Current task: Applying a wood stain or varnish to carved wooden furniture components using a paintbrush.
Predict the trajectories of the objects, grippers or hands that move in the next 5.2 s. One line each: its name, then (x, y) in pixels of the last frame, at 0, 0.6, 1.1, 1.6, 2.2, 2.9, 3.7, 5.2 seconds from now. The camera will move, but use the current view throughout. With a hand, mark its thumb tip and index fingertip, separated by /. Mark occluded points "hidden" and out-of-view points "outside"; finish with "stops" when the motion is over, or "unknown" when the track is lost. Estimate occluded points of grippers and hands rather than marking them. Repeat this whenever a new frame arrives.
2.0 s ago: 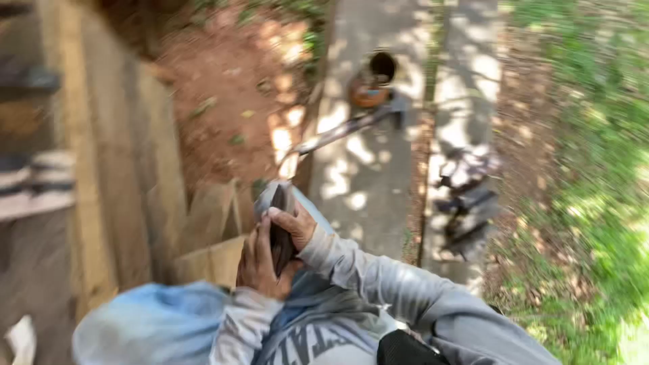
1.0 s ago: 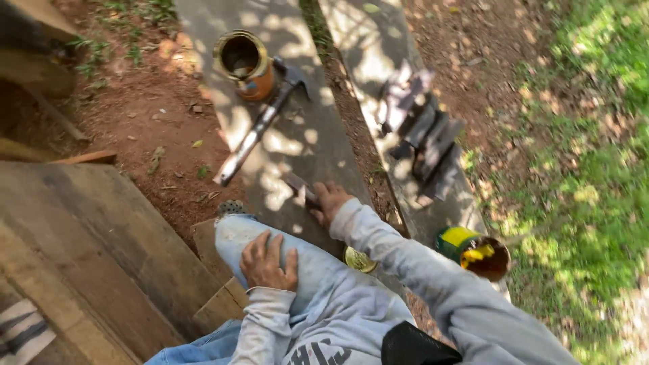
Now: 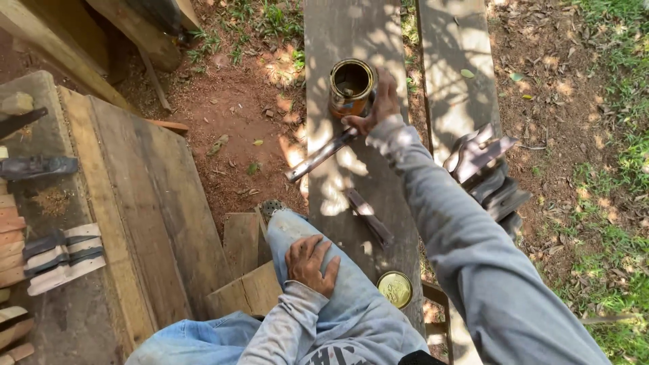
open orange varnish can: (351, 87) (368, 103) (409, 178) (431, 176) (441, 179) (438, 179) (441, 179) (445, 175)
paintbrush with yellow-tipped handle: (347, 92) (367, 120) (376, 189) (385, 181) (382, 170) (380, 173) (397, 191) hidden
left hand: (338, 259)/(330, 243) (337, 254)/(325, 234) (385, 210)/(384, 179) (389, 185)/(383, 178) (387, 160)/(383, 161) (384, 169)/(382, 170) (400, 201)/(405, 201) (399, 190)/(396, 183)
right hand: (347, 118)/(375, 65) (357, 132)/(398, 102) (377, 206)/(416, 153) (380, 193)/(414, 156) (380, 199)/(418, 152) (380, 198)/(417, 153) (381, 199)/(418, 154) (386, 189)/(421, 155)

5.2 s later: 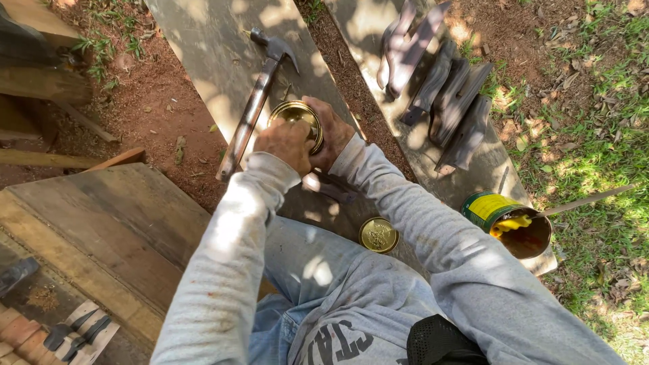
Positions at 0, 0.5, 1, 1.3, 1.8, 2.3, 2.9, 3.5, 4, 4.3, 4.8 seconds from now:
paintbrush with yellow-tipped handle: hidden hidden hidden hidden hidden hidden (276, 138) (265, 161) (255, 163) (273, 155) (270, 162)
left hand: (310, 143)/(300, 138) (291, 135)/(287, 134) (297, 125)/(284, 130) (293, 125)/(282, 125) (307, 139)/(298, 132) (282, 135)/(278, 133) (259, 130)/(269, 137) (255, 159)/(252, 162) (248, 164)/(246, 171) (284, 165)/(274, 153) (259, 163)/(262, 168)
right hand: (288, 154)/(302, 97) (286, 163)/(301, 98) (288, 162)/(300, 99) (288, 163)/(301, 99) (283, 155)/(300, 97) (290, 162)/(301, 97) (287, 165)/(300, 94) (291, 167)/(304, 93) stops

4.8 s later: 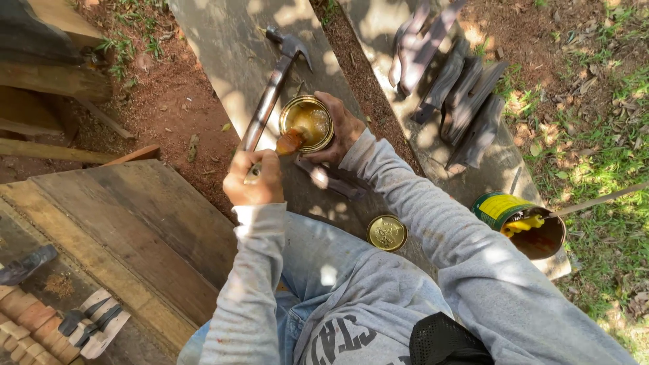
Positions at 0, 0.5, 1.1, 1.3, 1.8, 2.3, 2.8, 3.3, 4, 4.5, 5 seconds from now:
dark carved wooden piece: (330, 180) (330, 180) (330, 180) (330, 180) (330, 180) (330, 180) (330, 180) (330, 180) (330, 172) (349, 180) (354, 171)
paintbrush with yellow-tipped handle: (278, 154) (269, 166) (289, 155) (287, 160) (264, 146) (284, 151) (267, 135) (222, 219) (248, 264) (254, 262) (257, 260)
left hand: (268, 154)/(270, 159) (259, 168)/(259, 173) (295, 165)/(292, 156) (291, 166)/(290, 161) (265, 148)/(265, 142) (291, 144)/(288, 147) (248, 126)/(249, 137) (183, 224)/(208, 231) (223, 274)/(242, 273) (231, 271)/(249, 270) (248, 267)/(251, 266)
right hand: (303, 164)/(315, 91) (303, 163)/(316, 94) (301, 163)/(315, 93) (301, 161)/(316, 93) (302, 164)/(317, 94) (303, 164)/(318, 93) (310, 156)/(322, 91) (348, 182)/(353, 133) (347, 186)/(355, 165) (366, 158)/(362, 184) (369, 171)/(382, 172)

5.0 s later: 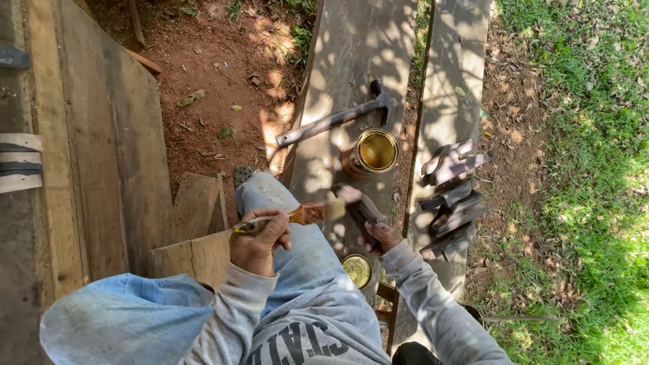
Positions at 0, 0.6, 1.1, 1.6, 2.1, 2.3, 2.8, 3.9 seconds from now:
dark carved wooden piece: (363, 214) (319, 227) (287, 220) (299, 226) (311, 225) (309, 227) (309, 233) (288, 230)
paintbrush with yellow-tipped handle: (294, 216) (239, 226) (249, 266) (176, 257) (188, 254) (168, 255) (174, 239) (170, 279)
left hand: (284, 215)/(279, 216) (236, 216)/(232, 220) (252, 256)/(247, 260) (170, 247)/(169, 252) (178, 240)/(180, 248) (161, 246)/(156, 253) (155, 229)/(157, 237) (175, 273)/(165, 281)
right hand: (369, 222)/(372, 231) (331, 233)/(329, 234) (313, 237)/(315, 226) (324, 233)/(316, 226) (334, 239)/(326, 226) (349, 247)/(330, 222) (363, 227)/(328, 233) (317, 235)/(303, 251)

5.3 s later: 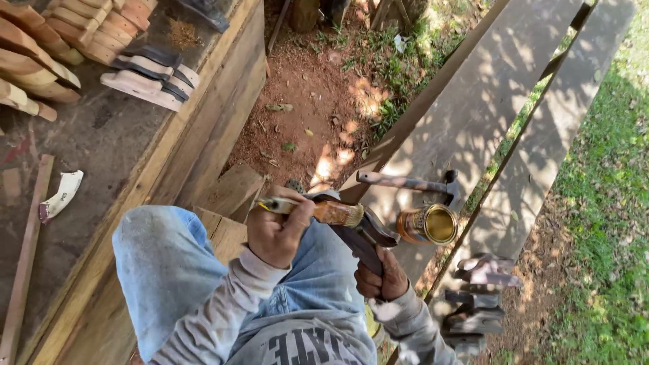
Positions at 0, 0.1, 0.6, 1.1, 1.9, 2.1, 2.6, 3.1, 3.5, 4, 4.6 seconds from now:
dark carved wooden piece: (358, 235) (362, 236) (363, 240) (393, 267) (387, 254) (388, 258) (393, 255) (391, 260) (393, 264) (393, 261) (395, 260)
paintbrush with yellow-tipped handle: (312, 210) (289, 202) (290, 191) (366, 231) (391, 264) (388, 261) (387, 271) (386, 284) (371, 246) (378, 250) (394, 271)
left hand: (310, 207)/(305, 209) (285, 197)/(282, 199) (284, 183)/(280, 186) (368, 222)/(362, 226) (394, 261)/(387, 272) (385, 264)/(384, 271) (379, 274)/(384, 284) (390, 288)/(385, 291) (375, 240)/(369, 243) (382, 246)/(377, 245) (396, 271)/(394, 272)
right hand: (387, 248)/(360, 258) (389, 256)/(365, 261) (383, 261)/(377, 272) (393, 269)/(401, 275) (394, 254)/(390, 249) (393, 255)/(390, 246) (398, 252)/(394, 246) (396, 257)/(395, 246) (407, 268)/(401, 256) (413, 266)/(413, 263) (411, 259)/(408, 264)

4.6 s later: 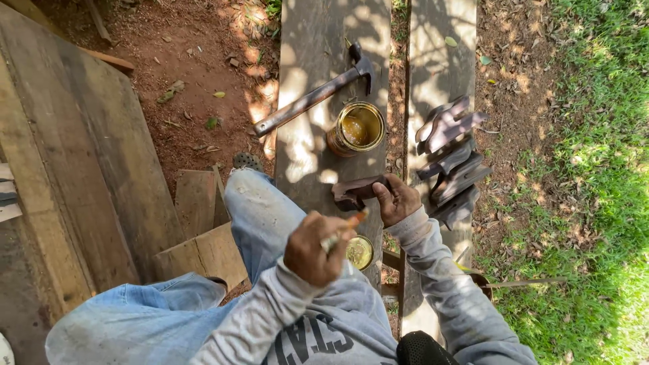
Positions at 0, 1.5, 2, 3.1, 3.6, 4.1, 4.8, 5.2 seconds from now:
paintbrush with yellow-tipped handle: (345, 229) (321, 193) (320, 194) (312, 179) (336, 183) (328, 181) stops
left hand: (347, 229)/(347, 230) (319, 181)/(314, 191) (313, 181)/(312, 195) (312, 170)/(308, 178) (334, 172)/(331, 182) (323, 169)/(325, 181) (321, 176)/(323, 187) (319, 165)/(322, 182)
right hand: (376, 182)/(375, 187) (383, 187)/(384, 191) (386, 184)/(389, 186) (390, 183)/(392, 186) (378, 185)/(373, 187) (374, 189)/(374, 189) stops

